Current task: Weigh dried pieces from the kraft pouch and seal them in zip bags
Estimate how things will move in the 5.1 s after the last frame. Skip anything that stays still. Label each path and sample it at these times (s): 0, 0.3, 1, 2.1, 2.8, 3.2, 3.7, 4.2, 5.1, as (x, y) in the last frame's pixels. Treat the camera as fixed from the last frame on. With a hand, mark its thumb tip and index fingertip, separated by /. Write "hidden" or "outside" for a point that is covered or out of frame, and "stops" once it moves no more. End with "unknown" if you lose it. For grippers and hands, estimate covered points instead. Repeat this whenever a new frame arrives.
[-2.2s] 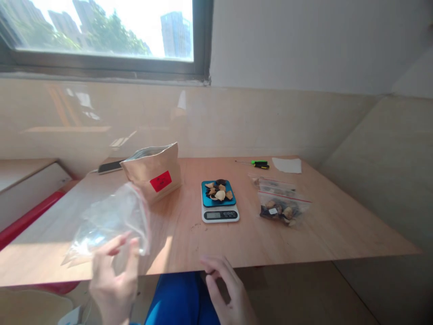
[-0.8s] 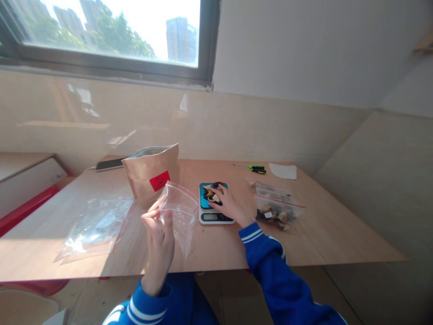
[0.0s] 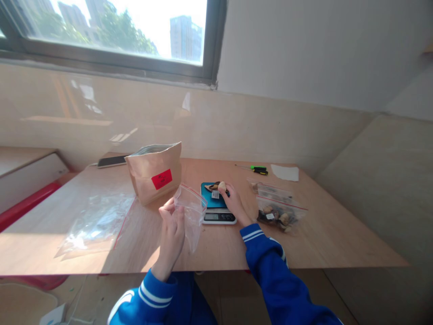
clear zip bag with red seal: (191, 215) (193, 216) (191, 221) (185, 214) (183, 214) (184, 215) (188, 217) (186, 223) (193, 252)
bunch of dried pieces: (218, 188) (222, 181) (194, 206) (181, 220) (182, 222) (182, 222) (187, 224) (186, 232) (192, 275)
left hand: (180, 208)/(176, 206) (185, 208)/(181, 207) (185, 206)/(185, 210) (169, 204)/(170, 203) (171, 203)/(172, 205) (170, 205)/(173, 206) (174, 207)/(175, 208) (171, 209)/(174, 207) (180, 224)/(189, 217)
right hand: (220, 187)/(218, 185) (222, 180)/(218, 179) (192, 211)/(183, 209) (218, 187)/(213, 183) (214, 180)/(213, 172) (216, 189)/(215, 182) (211, 181)/(207, 174) (231, 196)/(226, 192) (222, 222)/(218, 221)

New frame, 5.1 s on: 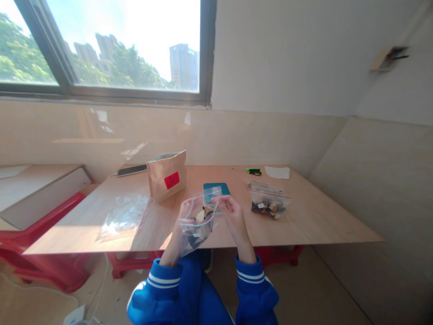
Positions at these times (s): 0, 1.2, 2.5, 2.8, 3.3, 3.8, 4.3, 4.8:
clear zip bag with red seal: (199, 222) (206, 233) (203, 232) (204, 232) (204, 234) stops
bunch of dried pieces: (199, 225) (202, 236) (200, 234) (201, 234) (201, 236) (198, 238) (200, 238) (204, 237)
left hand: (189, 203)/(195, 200) (181, 222)/(183, 227) (180, 219)/(182, 221) (182, 223)/(183, 221) (183, 224)/(183, 226) (180, 224)/(180, 228) (182, 222)/(181, 226) (191, 227)/(191, 225)
right hand: (218, 200)/(216, 202) (237, 215)/(234, 214) (234, 214)/(230, 214) (227, 215)/(227, 209) (228, 217)/(228, 220) (229, 219)/(226, 221) (231, 217)/(229, 222) (237, 215)/(231, 222)

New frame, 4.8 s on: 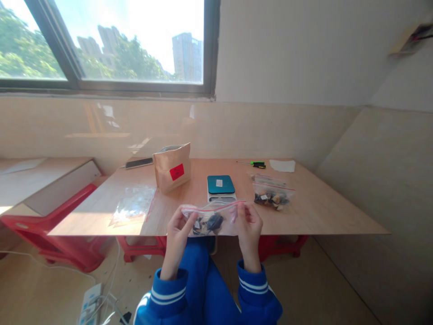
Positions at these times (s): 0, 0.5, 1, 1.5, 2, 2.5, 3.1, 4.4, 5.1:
clear zip bag with red seal: (210, 220) (206, 222) (207, 224) (208, 226) (209, 227) (211, 228) (211, 226) (211, 223) (220, 221)
bunch of dried pieces: (208, 223) (202, 224) (203, 226) (204, 227) (204, 229) (208, 231) (209, 227) (209, 224) (219, 223)
left hand: (196, 213)/(196, 212) (190, 210)/(189, 214) (190, 211)/(191, 214) (191, 211)/(191, 212) (195, 214)/(194, 215) (198, 214)/(199, 214) (202, 212)/(202, 211) (211, 216)/(212, 215) (198, 212)/(203, 212)
right hand: (240, 203)/(234, 210) (231, 204)/(226, 210) (225, 206)/(225, 209) (219, 209)/(217, 208) (219, 210)/(218, 211) (217, 214)/(215, 211) (217, 209)/(215, 211) (221, 210)/(217, 217) (234, 212)/(230, 216)

